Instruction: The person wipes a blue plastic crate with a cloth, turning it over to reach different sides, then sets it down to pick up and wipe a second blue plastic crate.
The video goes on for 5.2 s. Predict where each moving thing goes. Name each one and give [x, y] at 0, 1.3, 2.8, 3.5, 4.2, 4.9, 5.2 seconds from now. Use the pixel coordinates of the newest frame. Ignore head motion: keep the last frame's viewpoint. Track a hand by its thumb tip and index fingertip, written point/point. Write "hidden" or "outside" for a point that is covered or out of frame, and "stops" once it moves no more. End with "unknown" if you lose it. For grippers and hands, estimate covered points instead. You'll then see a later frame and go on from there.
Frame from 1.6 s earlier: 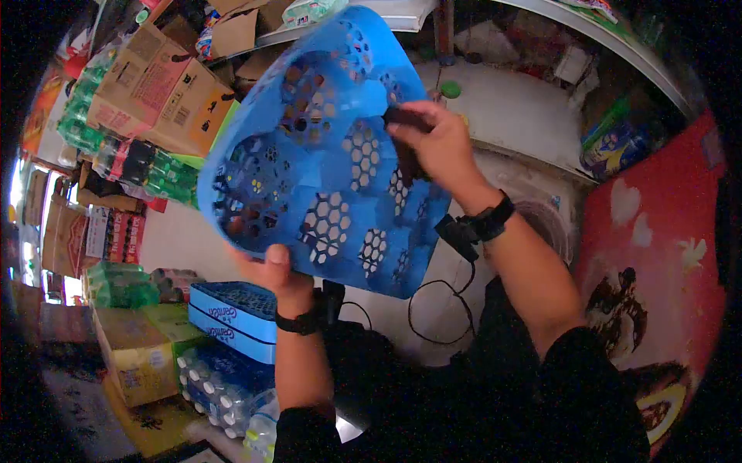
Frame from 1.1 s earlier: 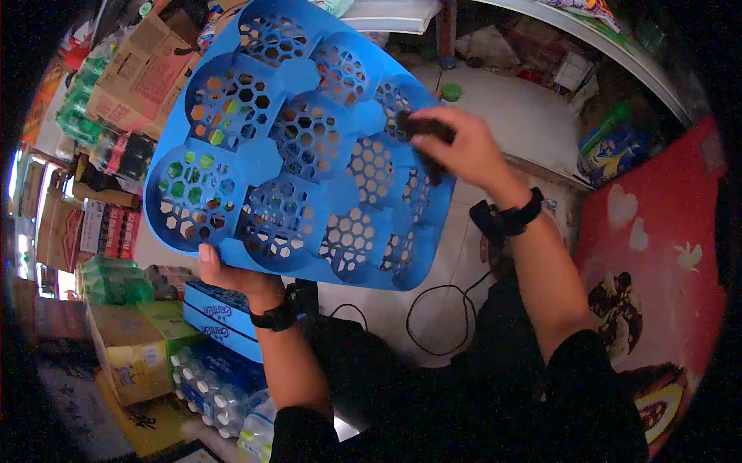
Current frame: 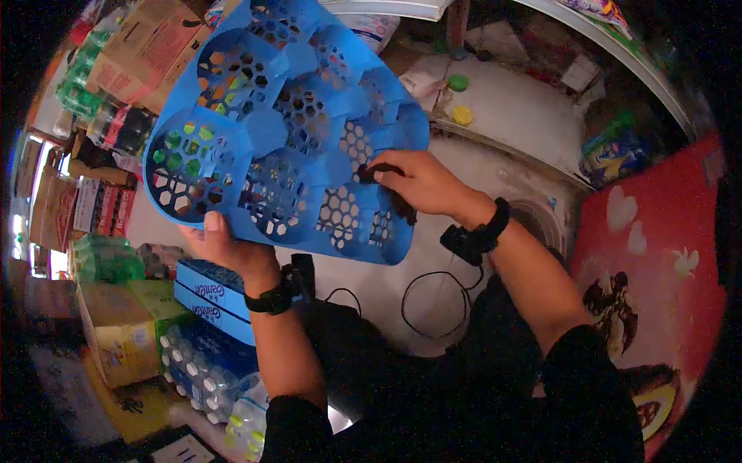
blue plastic crate: [290, 133] [273, 144] [252, 161] [254, 159] [264, 148] [296, 132] [312, 130]
dark brown cloth: [388, 185] [405, 192] [383, 250] [374, 181] [342, 221] [478, 91] [488, 81]
left hand: [209, 214]/[201, 182] [177, 224]/[184, 197] [178, 223]/[164, 204] [176, 221]/[170, 204] [166, 215]/[174, 185] [153, 242]/[165, 200] [158, 238]/[166, 197]
right hand: [378, 182]/[373, 172] [401, 168]/[391, 165] [380, 235]/[368, 230] [392, 186]/[366, 153] [353, 240]/[333, 219] [485, 72]/[486, 58] [488, 71]/[494, 50]

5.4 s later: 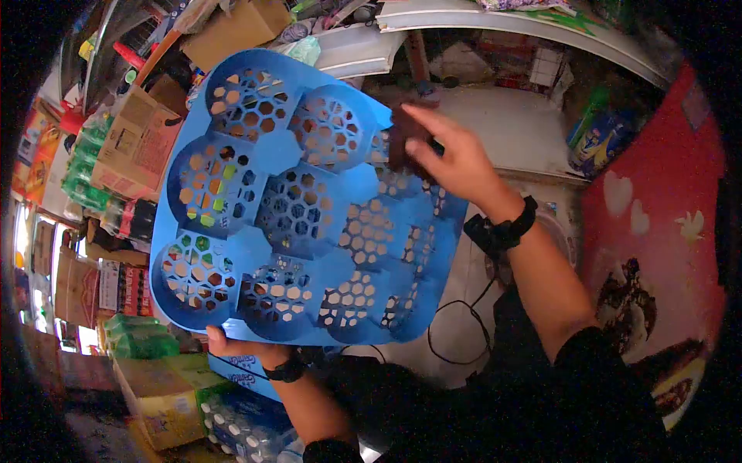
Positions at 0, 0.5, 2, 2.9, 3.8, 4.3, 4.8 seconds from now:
blue plastic crate: [311, 206] [318, 207] [343, 205] [347, 206] [360, 212] [366, 212] [367, 221]
dark brown cloth: [408, 139] [425, 146] [440, 123] [442, 119] [440, 110] [417, 140] [411, 144]
left hand: [203, 323]/[201, 281] [222, 338]/[216, 283] [270, 342]/[262, 284] [284, 329]/[253, 275] [292, 341]/[283, 275] [341, 328]/[282, 269] [338, 308]/[292, 255]
right hand: [411, 146]/[411, 106] [428, 155]/[441, 135] [442, 138]/[447, 102] [435, 133]/[446, 92] [434, 104]/[452, 93] [399, 151]/[412, 130] [406, 153]/[412, 143]

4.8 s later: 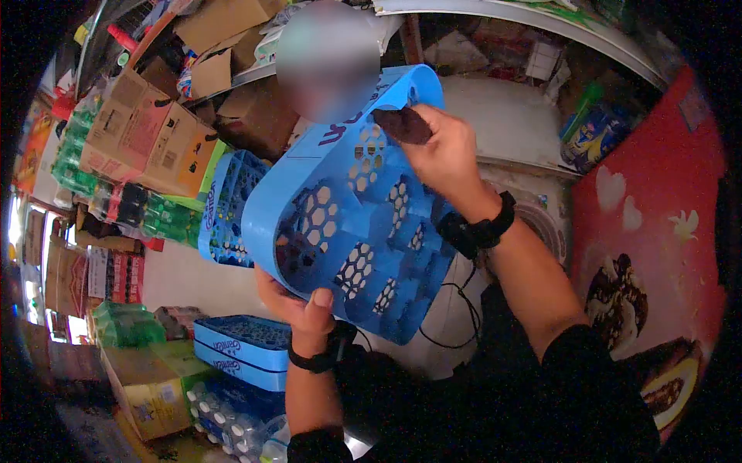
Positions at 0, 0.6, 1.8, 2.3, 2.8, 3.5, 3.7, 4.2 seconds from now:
blue plastic crate: [354, 203] [358, 207] [325, 205] [292, 188] [281, 193] [260, 195] stops
dark brown cloth: [402, 125] [414, 127] [354, 177] [333, 198] [384, 135] [359, 162] [339, 204] [396, 151]
left hand: [321, 293]/[275, 237] [340, 296]/[276, 231] [289, 279]/[247, 234] [235, 280]/[215, 245] [222, 290]/[199, 255] [184, 289]/[195, 258] [193, 289]/[193, 257] [179, 293]/[182, 259]
right hand: [397, 134]/[403, 124] [425, 127]/[408, 92] [361, 173]/[346, 161] [355, 207]/[336, 186] [389, 126]/[383, 110] [356, 175]/[354, 153] [355, 221]/[345, 203] [396, 142]/[397, 140]

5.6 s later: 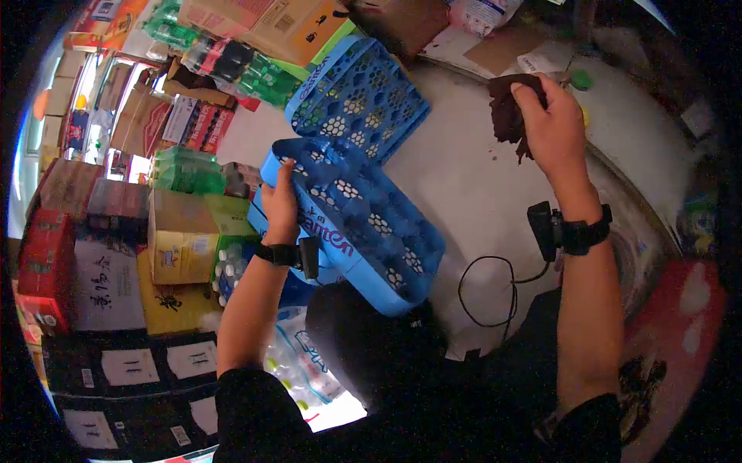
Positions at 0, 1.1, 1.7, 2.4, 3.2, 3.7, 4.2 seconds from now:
blue plastic crate: [357, 222] [343, 218] [332, 220] [301, 206] stops
blue plastic crate: [359, 98] [359, 98] [359, 98] [363, 107] [459, 114] [465, 108] [465, 105]
dark brown cloth: [512, 109] [549, 135] [538, 133] [526, 128] [579, 87] [566, 86] [431, 157]
left hand: [288, 163]/[287, 172] [295, 170]/[294, 181] [294, 173]/[275, 172] [303, 110]/[313, 113] [345, 124]/[356, 119] [355, 130]/[358, 137] [376, 120]/[377, 131]
right hand: [514, 83]/[516, 86] [555, 108]/[552, 110] [540, 109]/[542, 114] [532, 103]/[529, 110] [564, 78]/[583, 63] [555, 97]/[562, 73] [444, 156]/[445, 128]

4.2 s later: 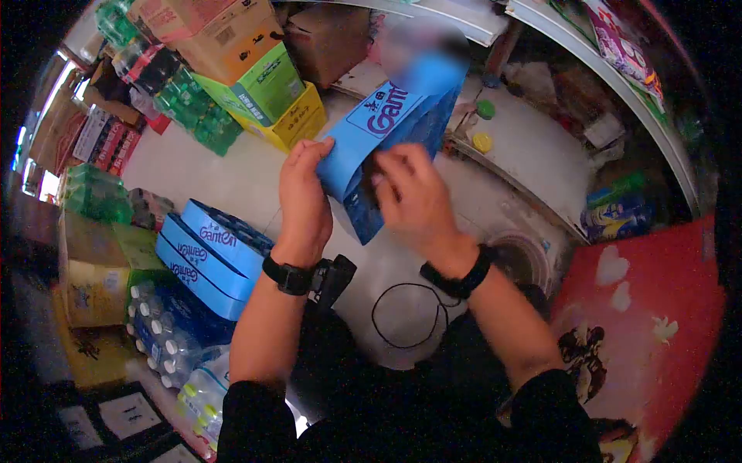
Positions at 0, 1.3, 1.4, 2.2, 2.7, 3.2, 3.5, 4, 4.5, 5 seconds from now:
blue plastic crate: [388, 133] [331, 168] [332, 162] [344, 125] [387, 158] [401, 129] [397, 114] [365, 93] [310, 72] [329, 86]
dark brown cloth: [372, 176] [361, 195] [363, 201] [451, 110] [448, 97] [523, 115] [529, 112] [518, 150] [450, 171] [379, 185]
left hand: [324, 140]/[323, 151] [283, 139]/[307, 134] [276, 139]/[299, 133] [246, 132]/[261, 126] [320, 142]/[319, 167] [251, 140]/[269, 139] [214, 138]/[252, 121] [179, 150]/[221, 123] [143, 158]/[170, 112] [221, 137]/[257, 97]
right hand: [384, 175]/[387, 151] [368, 215]/[369, 195] [374, 219]/[373, 198] [460, 117]/[465, 100] [448, 124]/[452, 101] [519, 110]/[508, 97] [536, 121]/[526, 114] [520, 127]/[506, 118] [455, 151]/[437, 145] [397, 174]/[374, 166]

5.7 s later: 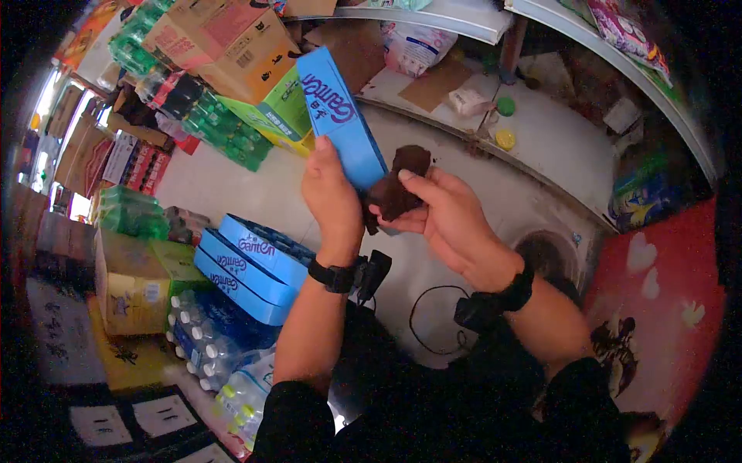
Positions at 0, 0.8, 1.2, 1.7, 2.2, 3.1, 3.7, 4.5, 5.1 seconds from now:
blue plastic crate: [342, 122] [422, 167] [344, 174] [254, 202] [252, 197] [401, 194] [394, 208] [382, 186] [421, 167]
dark brown cloth: [398, 188] [484, 105] [491, 118] [478, 122] [470, 129] [453, 141] [415, 195] [417, 175] [404, 150]
left hand: [319, 135]/[346, 146] [352, 146]/[362, 158] [271, 142]/[292, 144] [261, 164]/[261, 191] [263, 168]/[264, 192] [367, 166]/[358, 183] [358, 163]/[345, 177] [332, 166]/[303, 138] [339, 175]/[321, 124]
right hand: [408, 173]/[390, 174] [506, 117]/[508, 106] [502, 114]/[503, 101] [490, 120]/[492, 107] [481, 125]/[484, 113] [462, 143]/[454, 128] [411, 209]/[403, 185] [417, 173]/[425, 152] [419, 171]/[412, 146]

